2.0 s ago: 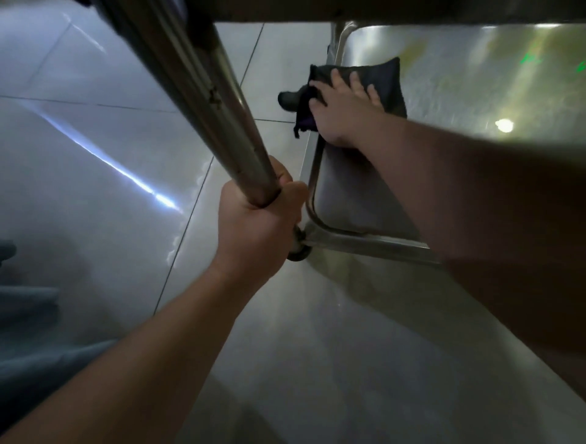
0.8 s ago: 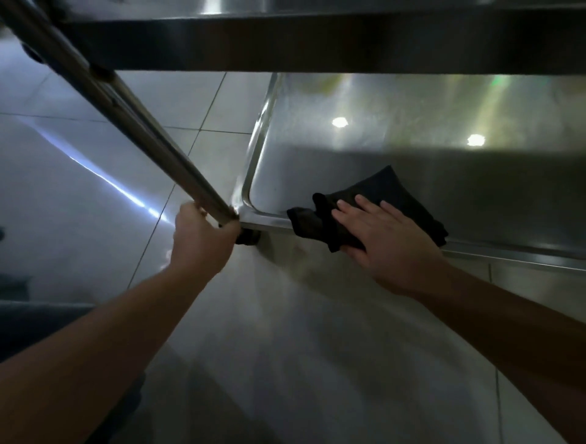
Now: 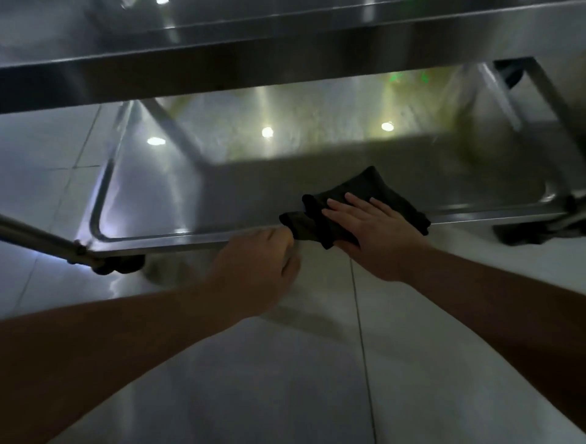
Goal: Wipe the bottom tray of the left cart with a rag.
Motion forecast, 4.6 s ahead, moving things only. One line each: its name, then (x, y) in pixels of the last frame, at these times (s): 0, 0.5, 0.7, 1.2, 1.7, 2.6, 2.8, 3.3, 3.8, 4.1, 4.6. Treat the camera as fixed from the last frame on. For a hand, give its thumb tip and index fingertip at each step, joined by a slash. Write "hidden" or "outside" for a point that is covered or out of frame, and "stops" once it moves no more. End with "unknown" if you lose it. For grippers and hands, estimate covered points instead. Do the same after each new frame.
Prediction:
dark cleaning rag: (355, 207) (473, 201) (499, 198) (501, 165) (448, 159) (423, 140) (488, 141) (299, 147) (378, 141) (230, 158) (357, 156)
left hand: (294, 251)/(283, 250) (384, 250)/(383, 208) (415, 241)/(409, 198) (424, 239)/(414, 200) (427, 236)/(416, 198) (426, 242)/(415, 197) (363, 241)/(354, 197) (257, 250)/(244, 201) (205, 229)/(193, 199) stops
right hand: (336, 237)/(325, 205) (453, 228)/(437, 196) (484, 220)/(465, 190) (483, 160)/(491, 140) (427, 170)/(421, 143) (404, 147)/(406, 123) (460, 137)/(477, 122) (276, 157)/(281, 134) (349, 136)/(371, 125) (204, 161)/(217, 139) (328, 153)/(354, 141)

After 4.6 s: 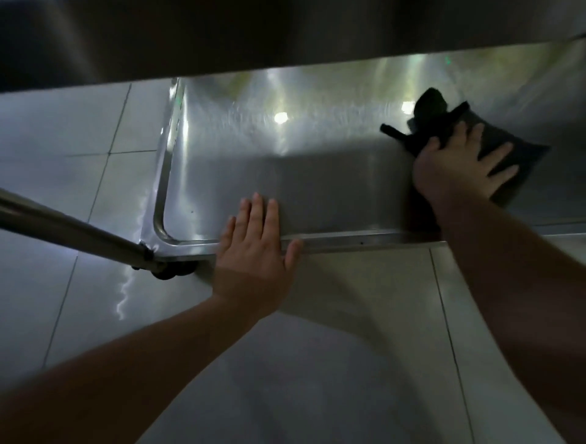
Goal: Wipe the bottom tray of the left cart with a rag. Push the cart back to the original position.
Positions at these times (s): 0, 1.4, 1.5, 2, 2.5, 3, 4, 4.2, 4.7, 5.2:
dark cleaning rag: (465, 146) (473, 190) (538, 185) (495, 201) (429, 220) outside hidden hidden hidden hidden
left hand: (297, 236)/(270, 199) (302, 230)/(287, 189) (331, 229)/(317, 185) (352, 252)/(350, 191) (351, 247)/(348, 191) outside/(393, 342) unknown
right hand: (431, 142)/(457, 128) (442, 213)/(443, 172) (505, 199)/(514, 161) (452, 247)/(462, 184) (447, 246)/(399, 218) outside unknown

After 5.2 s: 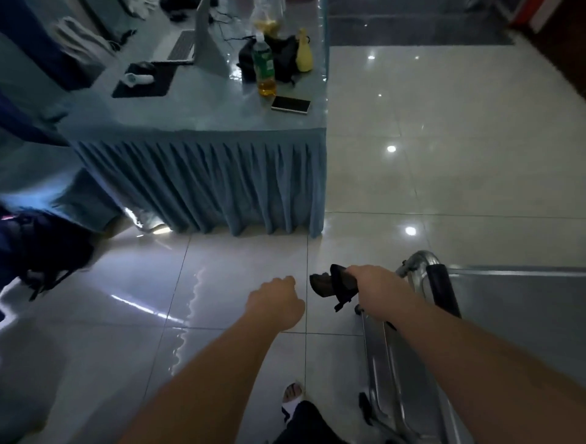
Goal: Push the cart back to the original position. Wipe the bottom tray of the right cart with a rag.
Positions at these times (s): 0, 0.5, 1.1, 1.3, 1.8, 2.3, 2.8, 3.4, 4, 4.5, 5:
dark cleaning rag: (342, 285) (325, 235) (355, 140) (390, 128) (463, 132) (563, 137) outside outside outside (525, 252) (506, 296)
left hand: (298, 298)/(292, 281) (269, 243)/(267, 232) (320, 137)/(318, 136) (350, 117)/(348, 117) (426, 101)/(430, 104) (525, 100)/(529, 105) outside outside outside (559, 245)/(559, 257) (522, 291)/(523, 298)
right hand: (363, 300)/(351, 277) (347, 242)/(332, 237) (370, 146)/(360, 142) (402, 135)/(395, 132) (469, 139)/(464, 138) (567, 143)/(563, 145) outside outside (578, 215)/(579, 226) (516, 243)/(515, 253) (496, 291)/(500, 298)

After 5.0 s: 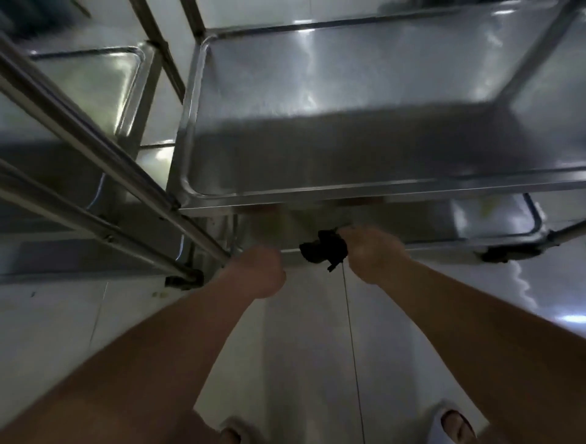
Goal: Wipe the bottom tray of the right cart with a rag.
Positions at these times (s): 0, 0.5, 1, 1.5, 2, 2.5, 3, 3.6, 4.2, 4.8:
dark cleaning rag: (330, 248) (296, 218) (267, 205) (262, 226) (274, 187) (259, 208) (250, 206) (280, 240) (351, 238) (434, 238)
left hand: (278, 269)/(273, 261) (276, 268)/(274, 255) (243, 280)/(244, 280) (230, 237)/(226, 233) (222, 232)/(220, 242) (224, 236)/(219, 242) (223, 237)/(219, 244) (222, 234)/(222, 239) (307, 273)/(301, 255) (379, 275)/(381, 236)
right hand: (356, 252)/(341, 243) (308, 223)/(305, 214) (282, 209)/(280, 199) (241, 248)/(234, 232) (255, 197)/(259, 178) (249, 225)/(241, 209) (231, 216)/(227, 198) (270, 261)/(261, 242) (342, 257)/(330, 237) (423, 254)/(412, 232)

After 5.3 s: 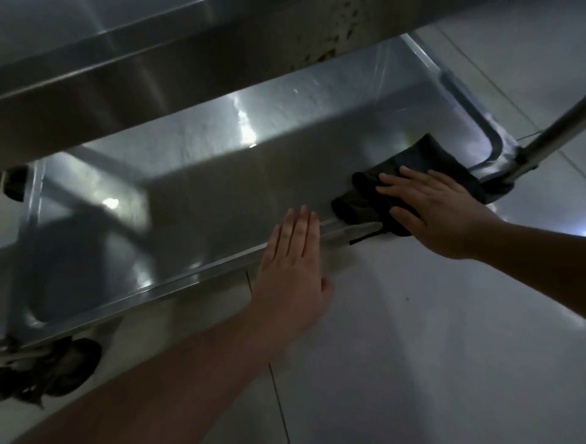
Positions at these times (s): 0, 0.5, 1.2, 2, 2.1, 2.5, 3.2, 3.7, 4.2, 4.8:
dark cleaning rag: (414, 185) (465, 154) (419, 154) (435, 118) (420, 104) (335, 168) (342, 175) (241, 168) (327, 132) (249, 205)
left hand: (326, 272)/(310, 210) (345, 270)/(339, 207) (347, 278)/(342, 212) (350, 282)/(347, 210) (351, 279)/(349, 208) (352, 274)/(349, 204) (256, 310)/(237, 243) (224, 329)/(208, 260) (220, 334)/(208, 260) (206, 328)/(195, 259)
right hand: (392, 204)/(378, 184) (446, 160)/(443, 138) (405, 164)/(389, 139) (405, 117)/(408, 93) (390, 100)/(401, 80) (311, 177)/(302, 150) (317, 175)/(318, 147) (212, 180)/(216, 153) (295, 127)/(313, 109) (222, 218)/(219, 188)

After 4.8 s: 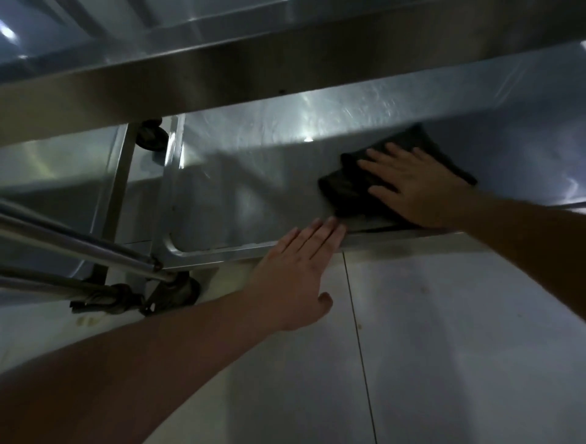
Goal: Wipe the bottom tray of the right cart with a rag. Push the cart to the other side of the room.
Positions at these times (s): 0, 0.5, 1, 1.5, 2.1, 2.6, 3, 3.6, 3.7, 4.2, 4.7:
dark cleaning rag: (396, 179) (349, 128) (402, 166) (268, 150) (282, 217) (301, 254) (343, 362) hidden hidden hidden hidden
left hand: (332, 290)/(337, 221) (217, 232)/(200, 204) (216, 235)/(200, 207) (215, 235)/(190, 207) (210, 220)/(185, 202) (224, 222)/(204, 203) (211, 414)/(206, 357) unknown
right hand: (371, 186)/(360, 158) (319, 130)/(331, 112) (376, 176)/(367, 149) (236, 156)/(241, 133) (259, 263)/(242, 221) (305, 265)/(270, 246) (399, 367)/(334, 332) unknown

